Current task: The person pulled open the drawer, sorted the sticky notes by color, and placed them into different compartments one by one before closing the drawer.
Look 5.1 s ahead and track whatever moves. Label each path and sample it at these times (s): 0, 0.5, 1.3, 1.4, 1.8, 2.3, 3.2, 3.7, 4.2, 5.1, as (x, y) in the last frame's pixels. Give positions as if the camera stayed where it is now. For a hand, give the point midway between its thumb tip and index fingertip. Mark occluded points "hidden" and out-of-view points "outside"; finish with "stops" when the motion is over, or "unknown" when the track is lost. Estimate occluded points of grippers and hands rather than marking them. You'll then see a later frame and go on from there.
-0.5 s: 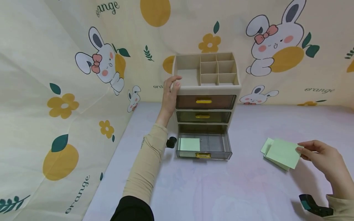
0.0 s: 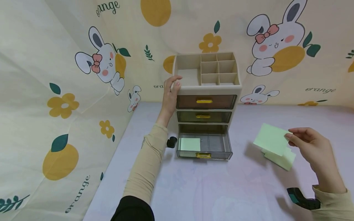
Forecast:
light green sticky note pad: (272, 139) (248, 131) (214, 135) (213, 136) (210, 141) (208, 143) stops
right hand: (290, 134) (264, 125) (226, 127) (225, 128) (220, 133) (219, 138) (221, 138) (220, 138) (218, 135) (271, 139)

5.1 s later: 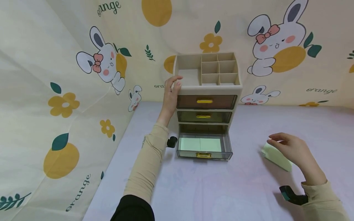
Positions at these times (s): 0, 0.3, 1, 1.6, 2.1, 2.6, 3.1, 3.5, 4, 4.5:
light green sticky note pad: (279, 158) (279, 158) (280, 156) (283, 156) (283, 155) (278, 152) (270, 142) (248, 131) (219, 131) (212, 141)
right hand: (271, 139) (284, 148) (294, 157) (297, 158) (294, 153) (293, 148) (286, 139) (263, 128) (236, 127) (224, 133)

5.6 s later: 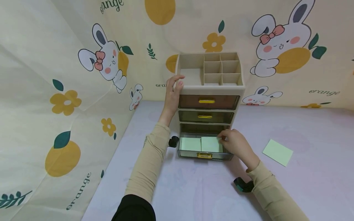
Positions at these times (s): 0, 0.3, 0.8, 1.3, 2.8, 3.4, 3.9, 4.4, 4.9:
light green sticky note pad: (278, 152) (278, 152) (278, 152) (278, 152) (278, 152) (279, 152) (278, 150) (277, 148) (276, 137)
right hand: (223, 140) (224, 140) (222, 140) (222, 137) (287, 148) (291, 152) unknown

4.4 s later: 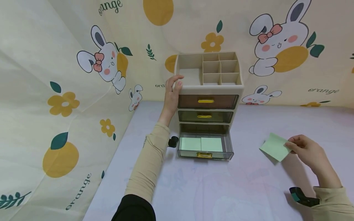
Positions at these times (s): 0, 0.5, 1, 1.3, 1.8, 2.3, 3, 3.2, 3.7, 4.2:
light green sticky note pad: (275, 147) (275, 135) (260, 127) (248, 124) (221, 126) (199, 133) (191, 143) stops
right hand: (290, 142) (289, 130) (274, 122) (263, 119) (234, 119) (210, 125) (201, 136) (201, 137) (207, 140) (212, 155)

